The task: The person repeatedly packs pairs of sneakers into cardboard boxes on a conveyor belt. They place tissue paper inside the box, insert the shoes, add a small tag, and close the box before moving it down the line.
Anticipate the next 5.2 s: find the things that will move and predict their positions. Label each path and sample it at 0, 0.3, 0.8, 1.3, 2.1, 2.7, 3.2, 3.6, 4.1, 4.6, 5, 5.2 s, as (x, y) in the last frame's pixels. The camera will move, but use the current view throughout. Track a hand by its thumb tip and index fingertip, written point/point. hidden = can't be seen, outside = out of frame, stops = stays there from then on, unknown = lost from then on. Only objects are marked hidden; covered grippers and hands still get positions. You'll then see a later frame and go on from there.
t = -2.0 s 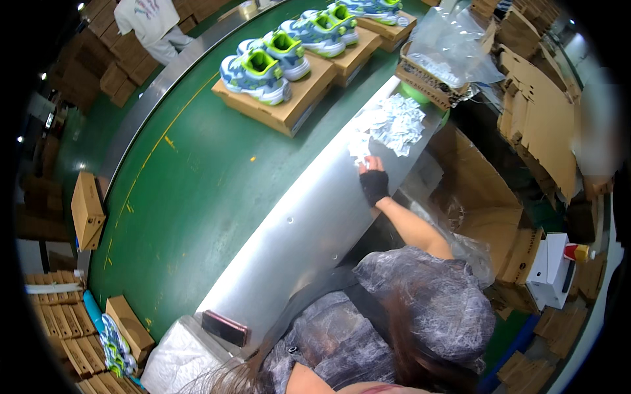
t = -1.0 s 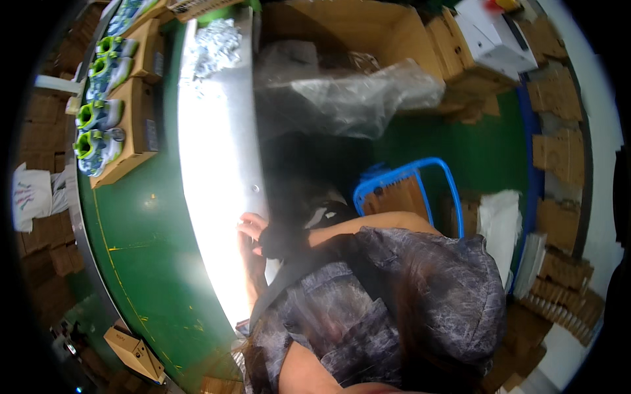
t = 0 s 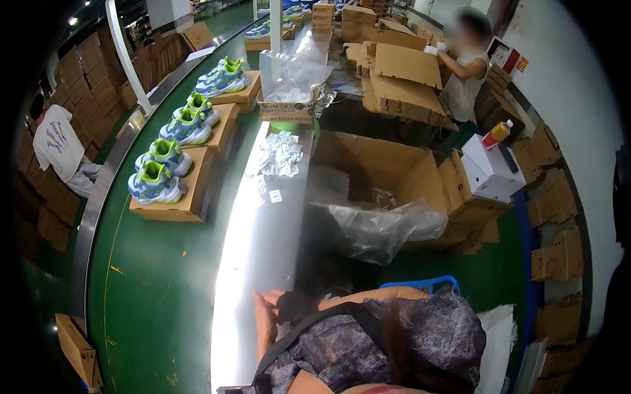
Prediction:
brown cardboard shoebox: (185, 194) (185, 194) (185, 194) (185, 194) (168, 199) (153, 244) (188, 219) (185, 213) (169, 223) (168, 241) (170, 251) (175, 246)
blue and lime sneaker: (156, 185) (156, 185) (156, 185) (147, 205) (257, 315) stops
blue and lime sneaker: (165, 158) (165, 158) (165, 158) (150, 173) (234, 306) stops
small white sachet tag: hidden hidden (258, 308) (251, 331) (241, 283) (204, 298) stops
left hand: (255, 291)/(276, 297) (269, 256)/(280, 261) (242, 291)/(253, 292) (222, 333)/(231, 333) (208, 279)/(214, 286) (194, 311)/(186, 317) (210, 286)/(202, 292) (210, 283)/(205, 293) (183, 296)/(201, 284) outside outside outside
right hand: (271, 309)/(262, 299) (278, 256)/(274, 257) (227, 211)/(218, 197) (169, 204)/(159, 191) (193, 230)/(176, 223) (175, 192)/(173, 182) (253, 176)/(254, 173) (252, 146)/(251, 131) (215, 300)/(208, 295) (200, 289)/(201, 284) (194, 295)/(193, 288) (192, 288)/(187, 283)

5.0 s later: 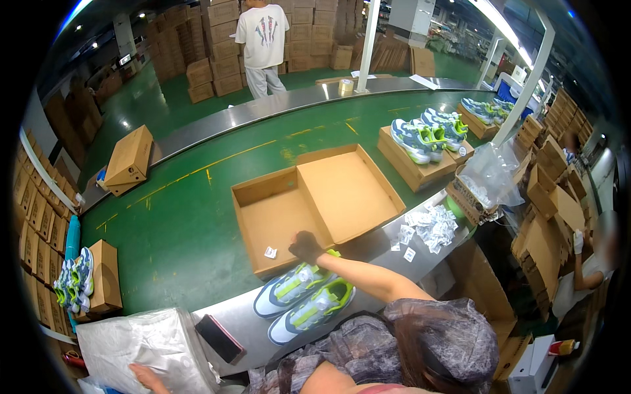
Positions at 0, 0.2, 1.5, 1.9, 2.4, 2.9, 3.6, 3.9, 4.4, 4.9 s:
brown cardboard shoebox: (311, 205) (319, 206) (274, 225) (274, 225) (274, 225) (274, 225) (274, 225) (275, 227) (262, 222) (261, 227)
blue and lime sneaker: (312, 310) (312, 310) (312, 310) (309, 311) (274, 221) hidden hidden hidden hidden hidden
blue and lime sneaker: (294, 287) (294, 287) (294, 287) (294, 287) (294, 287) (294, 287) (312, 289) (256, 225) hidden hidden
white patterned tissue paper sheet: (138, 350) (137, 340) (324, 216) (307, 208) (281, 211) (274, 224) (267, 221) (267, 221) (267, 221) hidden
left hand: (130, 358)/(131, 360) (108, 333)/(107, 333) (227, 257)/(231, 263) (202, 231)/(200, 242) (203, 202)/(208, 212) (277, 252)/(267, 238) (291, 299)/(281, 278) (239, 222)/(249, 225) (226, 239)/(235, 240) (225, 241)/(240, 239)
right hand: (289, 247)/(293, 243) (295, 243)/(295, 236) (396, 235)/(399, 221) (333, 308)/(334, 297) (283, 217)/(290, 219) (324, 233)/(326, 216) (352, 261)/(349, 270) (336, 248)/(332, 252) (313, 249)/(301, 228) (309, 247)/(285, 232)

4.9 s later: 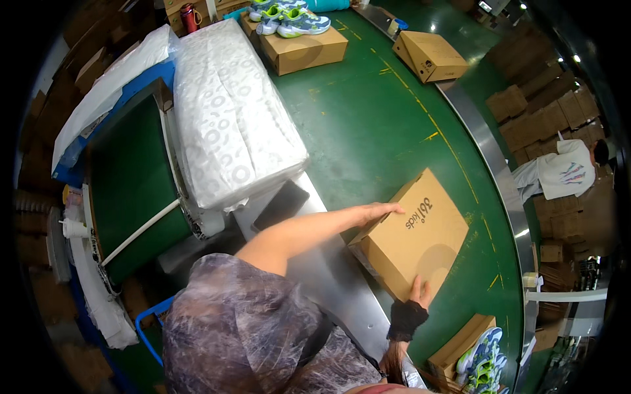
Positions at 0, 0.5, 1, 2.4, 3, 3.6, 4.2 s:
brown cardboard shoebox: (412, 236) (226, 110) hidden hidden hidden hidden hidden
brown cardboard shoebox: (456, 353) (456, 353) (456, 353) (477, 371) (454, 327) (437, 311) (478, 318)
blue and lime sneaker: (478, 357) (478, 357) (483, 353) (332, 325) stops
blue and lime sneaker: (485, 368) (485, 368) (483, 365) (370, 327) stops
white patterned tissue paper sheet: hidden hidden (258, 128) (258, 128) (258, 128) (262, 119) (461, 312)
small white sachet tag: hidden hidden hidden hidden (435, 288) (424, 245) hidden
left hand: (402, 211)/(402, 223) (217, 143)/(241, 151) (193, 142)/(210, 144) (427, 345)/(435, 329) (393, 298)/(393, 291) (258, 127)/(258, 120) (465, 283)/(469, 272)
right hand: (402, 302)/(418, 278) (382, 317)/(404, 308) (465, 360)/(481, 357) (439, 369)/(464, 366) (422, 318)/(432, 307) (377, 295)/(381, 291) (436, 303)/(456, 284)

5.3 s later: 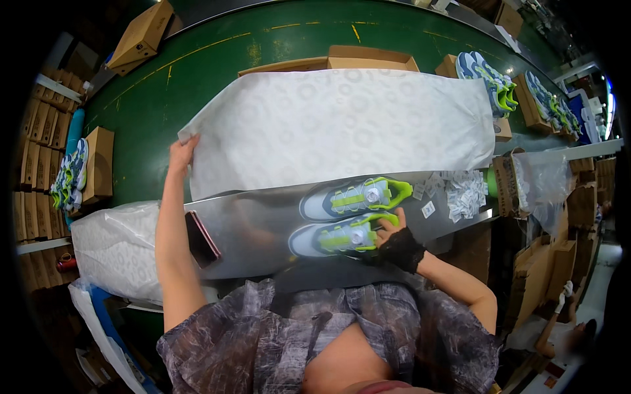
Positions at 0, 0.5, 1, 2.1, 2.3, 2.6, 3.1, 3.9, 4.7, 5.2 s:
brown cardboard shoebox: (340, 62) (340, 62) (340, 62) (340, 62) (308, 115) (292, 111) (286, 117) (317, 154) (214, 160) hidden
blue and lime sneaker: (340, 237) (306, 116) hidden hidden hidden hidden hidden hidden hidden hidden
blue and lime sneaker: (355, 199) (355, 199) (355, 199) (269, 111) (293, 127) (284, 101) hidden hidden hidden hidden
white patterned tissue paper sheet: (340, 128) (319, 117) (316, 115) (317, 116) (317, 116) (317, 116) hidden hidden hidden hidden
left hand: (199, 136)/(197, 140) (202, 78)/(207, 88) (297, 143)/(285, 119) (265, 114)/(267, 124) (300, 128)/(298, 142) (230, 133)/(245, 134) (239, 120)/(248, 126) (271, 184)/(271, 170) (182, 199)/(208, 176) (163, 256)/(171, 245)
right hand: (376, 244)/(379, 239) (312, 123)/(313, 127) (357, 162)/(368, 149) (336, 209)/(340, 192) (356, 173)/(351, 174) (354, 164)/(353, 143) (349, 155)/(323, 132) (316, 229)/(302, 211) (414, 198)/(423, 189) (411, 199)/(413, 197)

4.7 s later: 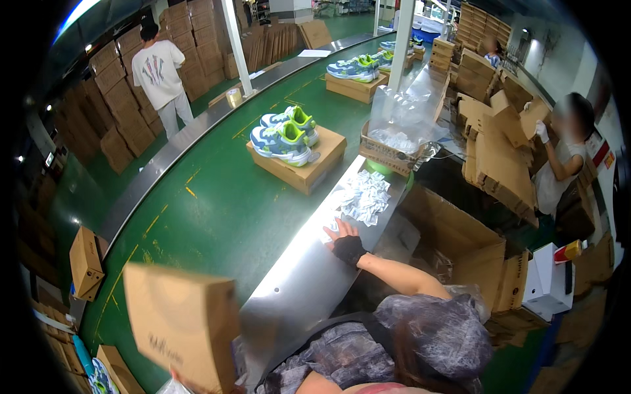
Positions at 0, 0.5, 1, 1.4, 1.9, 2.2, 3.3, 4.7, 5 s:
brown cardboard shoebox: (301, 163) (301, 163) (301, 163) (301, 163) (301, 163) (301, 163) (282, 161) (220, 260) (206, 277)
blue and lime sneaker: (281, 144) (281, 144) (281, 144) (281, 144) (271, 152) (267, 180) (302, 315) stops
blue and lime sneaker: (292, 125) (292, 125) (292, 125) (292, 125) (282, 127) (282, 147) (279, 297) stops
small white sachet tag: hidden (336, 233) (307, 264) (280, 291) (275, 331) (248, 330) (249, 266) (199, 338) (199, 338)
left hand: (176, 356)/(183, 336) outside (253, 316)/(264, 311) (273, 291)/(281, 296) (275, 324)/(281, 324) (247, 322)/(255, 323) (253, 258)/(257, 262) outside outside
right hand: (328, 242)/(327, 231) (335, 243)/(335, 240) (303, 272)/(301, 269) (304, 267)/(298, 261) (296, 158)/(288, 142) (297, 191)/(289, 176) (292, 197)/(279, 186) (227, 313)/(228, 307) (213, 330)/(216, 325)

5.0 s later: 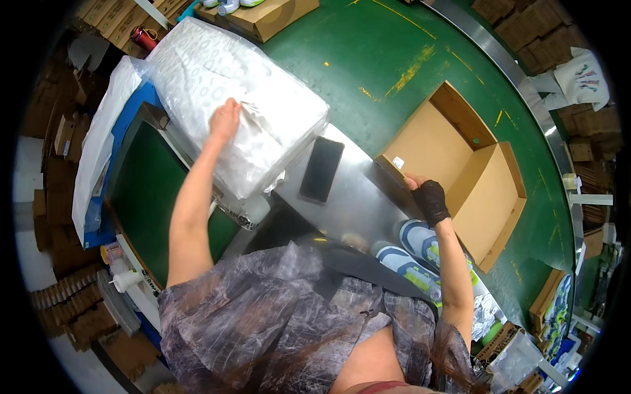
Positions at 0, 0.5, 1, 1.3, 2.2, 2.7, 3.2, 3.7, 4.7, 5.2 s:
brown cardboard shoebox: (458, 172) (458, 159) (458, 159) (458, 159) (458, 159) (458, 159) (458, 159) (458, 159) (469, 148) (444, 148)
blue and lime sneaker: (407, 271) (407, 271) (407, 271) (407, 271) (460, 161) hidden hidden hidden hidden hidden
blue and lime sneaker: (429, 246) (429, 246) (429, 246) (429, 246) (429, 246) (429, 246) (430, 260) (387, 96) (445, 127) hidden
white patterned tissue paper sheet: (237, 103) (391, 98) (507, 186) (482, 178) (510, 186) (506, 159) (490, 126) (490, 126) (490, 126) hidden
left hand: (238, 105)/(235, 107) (464, 107)/(457, 102) (400, 142)/(407, 118) (390, 83)/(366, 80) (413, 128)/(413, 119) (439, 169)/(442, 148) (415, 197)/(431, 169) (377, 126)/(376, 103) (417, 117)/(416, 124) (419, 121)/(417, 129)
right hand: (409, 180)/(409, 179) (438, 166)/(443, 155) (525, 271)/(523, 276) (500, 296)/(505, 311) (476, 174)/(467, 175) (467, 213)/(477, 212) (433, 281)/(445, 280) (434, 237)/(447, 224) (462, 212)/(476, 201) (439, 210)/(444, 181)

